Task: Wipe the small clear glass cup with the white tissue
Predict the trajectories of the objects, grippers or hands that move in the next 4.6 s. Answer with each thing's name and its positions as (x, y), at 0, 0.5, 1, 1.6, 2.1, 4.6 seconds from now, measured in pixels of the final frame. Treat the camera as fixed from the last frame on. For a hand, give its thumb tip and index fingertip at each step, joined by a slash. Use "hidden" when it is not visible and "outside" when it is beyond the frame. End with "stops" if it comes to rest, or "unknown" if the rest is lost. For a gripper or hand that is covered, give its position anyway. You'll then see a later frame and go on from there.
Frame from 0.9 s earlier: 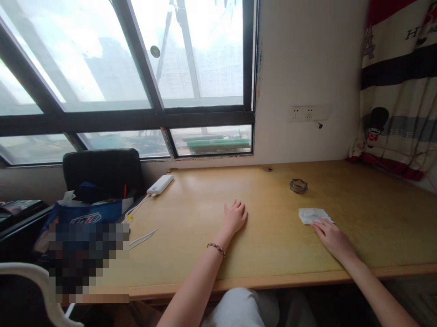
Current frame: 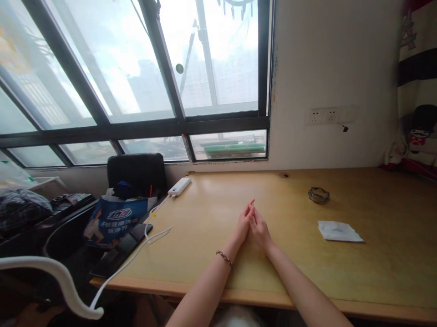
left hand: (252, 209)/(254, 201) (253, 206)/(255, 199) (259, 213)/(266, 211) (260, 212)/(266, 212) (261, 210)/(268, 212) (251, 213)/(252, 210)
right hand: (249, 217)/(248, 204) (250, 215)/(249, 203) (260, 213)/(250, 210) (260, 212)/(251, 212) (260, 211)/(252, 212) (262, 208)/(256, 209)

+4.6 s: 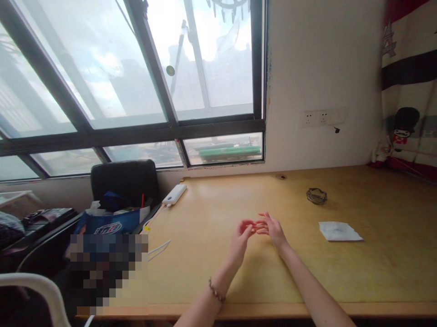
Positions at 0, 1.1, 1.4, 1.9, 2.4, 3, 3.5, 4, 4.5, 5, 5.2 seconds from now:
left hand: (255, 220)/(255, 216) (270, 222)/(273, 222) stops
right hand: (266, 213)/(259, 214) (259, 223)/(252, 216) stops

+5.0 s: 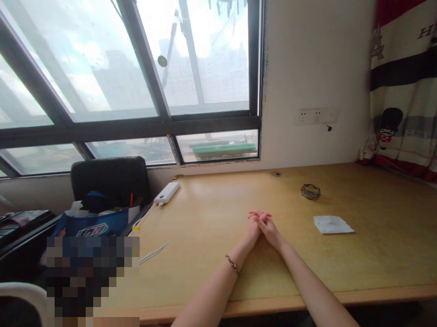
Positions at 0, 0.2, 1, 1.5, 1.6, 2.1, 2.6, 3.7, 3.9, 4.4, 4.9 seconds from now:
right hand: (256, 217)/(250, 212) (256, 217)/(250, 212) (256, 218)/(250, 212) (256, 217)/(250, 212) (256, 217)/(250, 212) (256, 217)/(250, 211) (256, 217)/(250, 211) (255, 217)/(249, 213) (253, 219)/(249, 215) (254, 218)/(250, 210) (257, 217)/(258, 207)

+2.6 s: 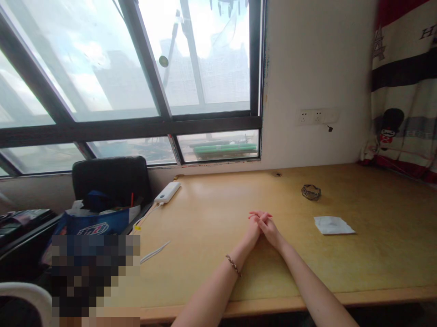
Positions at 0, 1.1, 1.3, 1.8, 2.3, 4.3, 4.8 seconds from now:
white tissue: (333, 225) (333, 225) (333, 225) (333, 225) (333, 225) hidden (259, 225)
right hand: (257, 217)/(251, 212) (255, 218)/(250, 213) (254, 219)/(249, 215) (254, 218)/(250, 210) (257, 218)/(258, 207) unknown

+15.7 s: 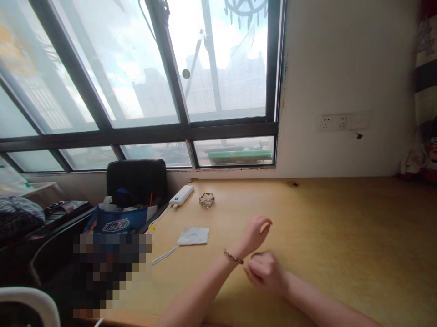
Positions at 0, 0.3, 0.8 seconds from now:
white tissue: (194, 236) (194, 236) (244, 220)
left hand: (271, 233)/(277, 229) (224, 220)/(216, 214) (253, 228)/(254, 221)

